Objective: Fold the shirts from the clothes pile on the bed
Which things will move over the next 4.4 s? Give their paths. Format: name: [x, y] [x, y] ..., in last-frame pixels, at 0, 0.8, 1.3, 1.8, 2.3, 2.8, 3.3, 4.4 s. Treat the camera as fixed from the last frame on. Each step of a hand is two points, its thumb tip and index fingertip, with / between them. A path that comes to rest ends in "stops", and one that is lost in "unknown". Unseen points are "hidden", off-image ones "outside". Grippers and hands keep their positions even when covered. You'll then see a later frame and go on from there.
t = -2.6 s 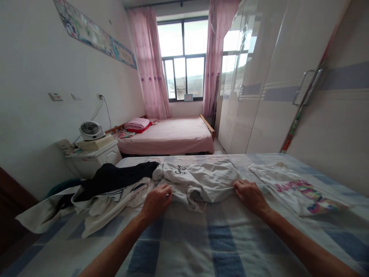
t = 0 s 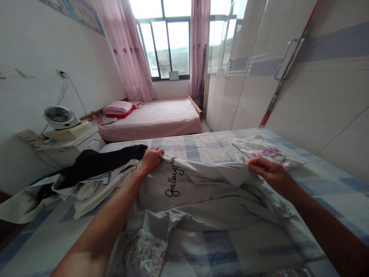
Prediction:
light gray shirt with black script and lace sleeves: [203, 192] [192, 203] [190, 204] [190, 173] [198, 175] [198, 178] stops
left hand: [160, 157]/[164, 155] [144, 179]/[142, 176] [141, 181]/[141, 175] [131, 128]/[131, 119] [156, 163]/[158, 157] [149, 177]/[148, 166] [139, 182]/[142, 179] [148, 155]/[144, 155]
right hand: [250, 166]/[248, 168] [227, 177]/[224, 176] [223, 181]/[223, 183] [235, 120]/[234, 122] [228, 152]/[225, 147] [244, 172]/[248, 168] [253, 174]/[253, 177] [237, 145]/[235, 145]

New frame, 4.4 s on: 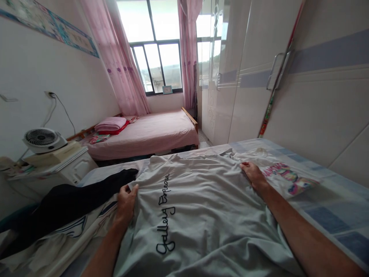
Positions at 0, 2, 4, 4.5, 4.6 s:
light gray shirt with black script and lace sleeves: [202, 212] [202, 213] [199, 185] [201, 190] [197, 189]
left hand: [137, 185]/[133, 184] [130, 170]/[133, 163] [114, 223]/[120, 213] [146, 188]/[150, 183] [142, 177]/[144, 176]
right hand: [240, 164]/[237, 163] [244, 153]/[244, 141] [273, 179]/[267, 174] [245, 172]/[242, 172] [232, 165]/[230, 164]

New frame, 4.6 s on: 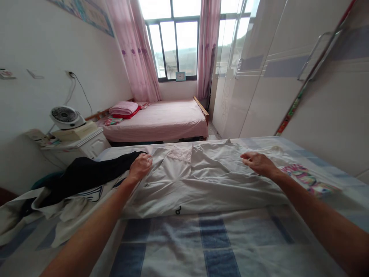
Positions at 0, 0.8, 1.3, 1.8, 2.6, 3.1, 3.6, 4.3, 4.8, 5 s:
left hand: [151, 160]/[153, 160] [148, 139]/[149, 139] [173, 172]/[174, 162] [141, 180]/[142, 182] [136, 191]/[137, 189] [140, 192]/[141, 190] unknown
right hand: [243, 160]/[240, 159] [226, 135]/[224, 136] [215, 162]/[212, 154] [266, 173]/[263, 174] [269, 188]/[269, 188] [269, 189]/[268, 189] [270, 190]/[271, 189] [279, 185]/[272, 182] [255, 177]/[257, 181] [258, 169]/[259, 171]

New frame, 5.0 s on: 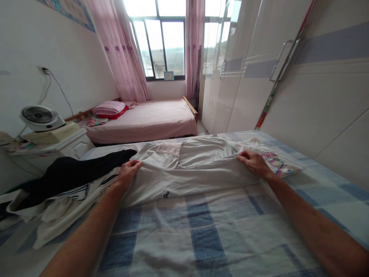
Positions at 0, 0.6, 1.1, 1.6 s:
left hand: [145, 163]/[142, 166] [138, 164]/[138, 166] [139, 177]/[138, 176] [129, 190]/[130, 183]
right hand: [238, 157]/[239, 159] [234, 151]/[235, 155] [231, 153]/[229, 151] [224, 171]/[221, 167]

